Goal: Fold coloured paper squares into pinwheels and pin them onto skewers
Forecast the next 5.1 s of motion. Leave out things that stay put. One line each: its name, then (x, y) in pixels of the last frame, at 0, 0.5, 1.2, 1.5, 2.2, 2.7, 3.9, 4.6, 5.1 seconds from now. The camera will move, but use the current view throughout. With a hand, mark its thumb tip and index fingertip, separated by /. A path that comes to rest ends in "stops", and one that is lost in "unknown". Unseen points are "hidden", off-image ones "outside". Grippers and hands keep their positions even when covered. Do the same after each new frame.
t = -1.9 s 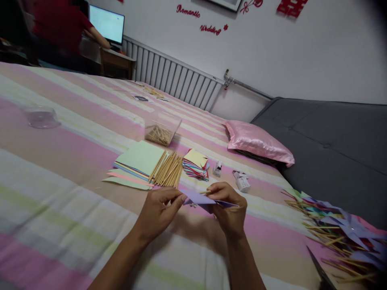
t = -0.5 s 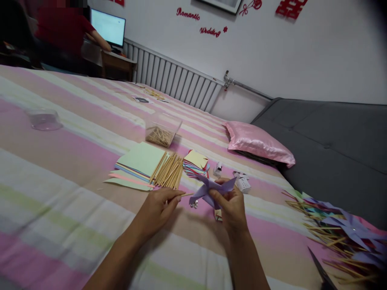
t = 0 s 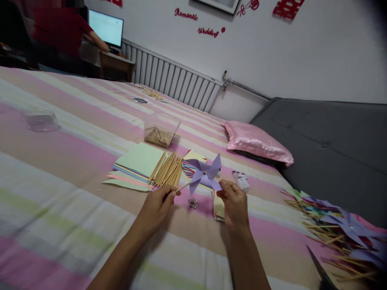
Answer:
purple paper pinwheel on a skewer: (204, 173) (205, 169) (206, 171) (205, 169) (216, 182) (215, 182) (188, 160) (206, 193) (199, 202)
left hand: (176, 191)/(180, 196) (180, 192)/(183, 194) (179, 192)/(183, 196) (178, 192)/(182, 194) (184, 198)/(188, 204) (184, 199)/(188, 206) (177, 196)/(179, 195) (186, 237)/(193, 234) (172, 269)/(180, 241)
right hand: (222, 180)/(220, 183) (210, 183)/(209, 192) (224, 181)/(224, 185) (212, 186)/(212, 189) (216, 181)/(216, 183) (214, 181)/(214, 182) (217, 190)/(215, 186) (189, 236)/(186, 223) (184, 240)/(181, 230)

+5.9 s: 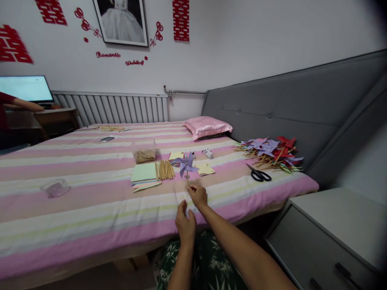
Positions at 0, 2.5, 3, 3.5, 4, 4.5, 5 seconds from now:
purple paper pinwheel on a skewer: (186, 164) (270, 145) stops
right hand: (189, 187)/(187, 188) (271, 160)/(273, 160) (271, 159)/(273, 158) (273, 158)/(275, 159) (225, 147)/(225, 146) (197, 157)/(195, 154) (207, 173)/(199, 164)

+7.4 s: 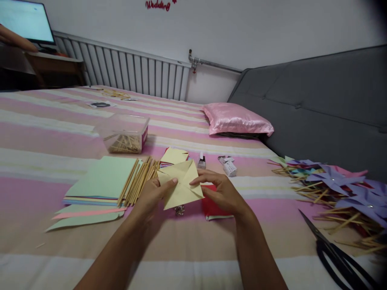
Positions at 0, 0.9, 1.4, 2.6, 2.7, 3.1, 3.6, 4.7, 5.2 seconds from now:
pale yellow paper square: (181, 184) (186, 192) (187, 192) (184, 192) (184, 192) (184, 192) (174, 181) (174, 177) (176, 178)
left hand: (180, 180)/(182, 176) (185, 186)/(189, 185) (187, 188)/(191, 185) (186, 189)/(185, 182) (185, 189)/(184, 182) (185, 188)/(183, 182) (175, 178)/(172, 170) (176, 176)/(174, 170) (177, 178)/(177, 176)
right hand: (204, 190)/(190, 186) (192, 189)/(196, 192) (192, 188)/(196, 192) (192, 186)/(193, 160) (192, 186)/(193, 161) (195, 176)/(194, 162) (201, 175)/(197, 169) (179, 181)/(181, 185) (181, 179)/(184, 184)

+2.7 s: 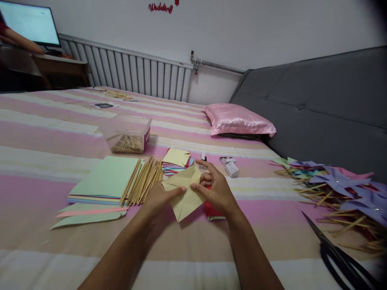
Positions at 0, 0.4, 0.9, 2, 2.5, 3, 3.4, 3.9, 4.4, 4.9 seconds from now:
pale yellow paper square: (186, 192) (186, 191) (176, 180) (176, 176) (178, 178) (179, 178) (179, 178) (179, 178) (184, 182) (186, 193)
left hand: (188, 188)/(186, 182) (187, 187)/(185, 182) (177, 178)/(175, 170) (178, 175)/(176, 170) (179, 177)/(179, 176) (180, 178)/(179, 177) (182, 179)/(180, 177) (181, 177)/(180, 173) (178, 176)/(183, 178) (187, 188)/(187, 187)
right hand: (194, 185)/(195, 161) (197, 176)/(196, 162) (203, 175)/(199, 169) (181, 180)/(183, 185) (183, 178)/(186, 184) (183, 178)/(188, 184) (183, 178)/(187, 185) (184, 178)/(194, 175) (193, 179)/(197, 167) (190, 188)/(191, 172)

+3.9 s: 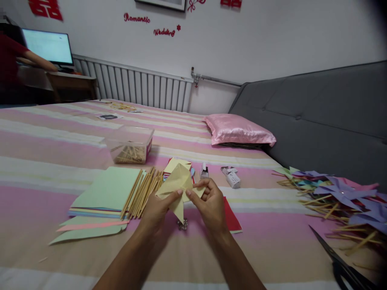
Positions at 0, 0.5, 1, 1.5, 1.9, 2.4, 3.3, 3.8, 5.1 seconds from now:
pale yellow paper square: (182, 189) (187, 194) (189, 206) (186, 202) (172, 190) (170, 189) (176, 190) (179, 190) (179, 189)
left hand: (184, 189)/(183, 184) (181, 188)/(186, 190) (190, 200)/(190, 199) (188, 199)/(187, 194) (175, 187)/(171, 186) (172, 184)/(168, 178) (178, 186)/(177, 180) (181, 188)/(180, 185) (181, 189)/(178, 183)
right hand: (187, 190)/(197, 187) (195, 191)/(199, 178) (192, 200)/(194, 183) (191, 193)/(193, 179) (200, 183)/(203, 179) (185, 207)/(177, 193) (181, 194)/(181, 198) (183, 192)/(185, 198) (183, 192)/(187, 197)

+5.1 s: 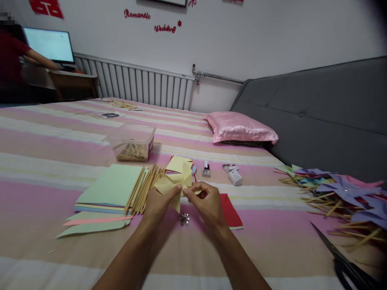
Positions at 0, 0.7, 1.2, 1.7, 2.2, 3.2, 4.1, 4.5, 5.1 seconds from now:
pale yellow paper square: (181, 185) (190, 197) (190, 198) (189, 198) (189, 199) (193, 205) (176, 190) (175, 188) (178, 186)
left hand: (183, 185)/(180, 180) (190, 197)/(189, 190) (191, 199)/(190, 197) (192, 199)/(190, 195) (191, 198)/(190, 194) (192, 204)/(191, 199) (175, 187)/(175, 184) (175, 186)/(175, 182) (181, 186)/(177, 188)
right hand: (186, 188)/(189, 194) (199, 190)/(197, 192) (198, 194)/(200, 198) (195, 194)/(198, 198) (193, 194)/(196, 198) (194, 207)/(192, 181) (198, 191)/(196, 182) (179, 207)/(175, 202) (183, 190)/(184, 195)

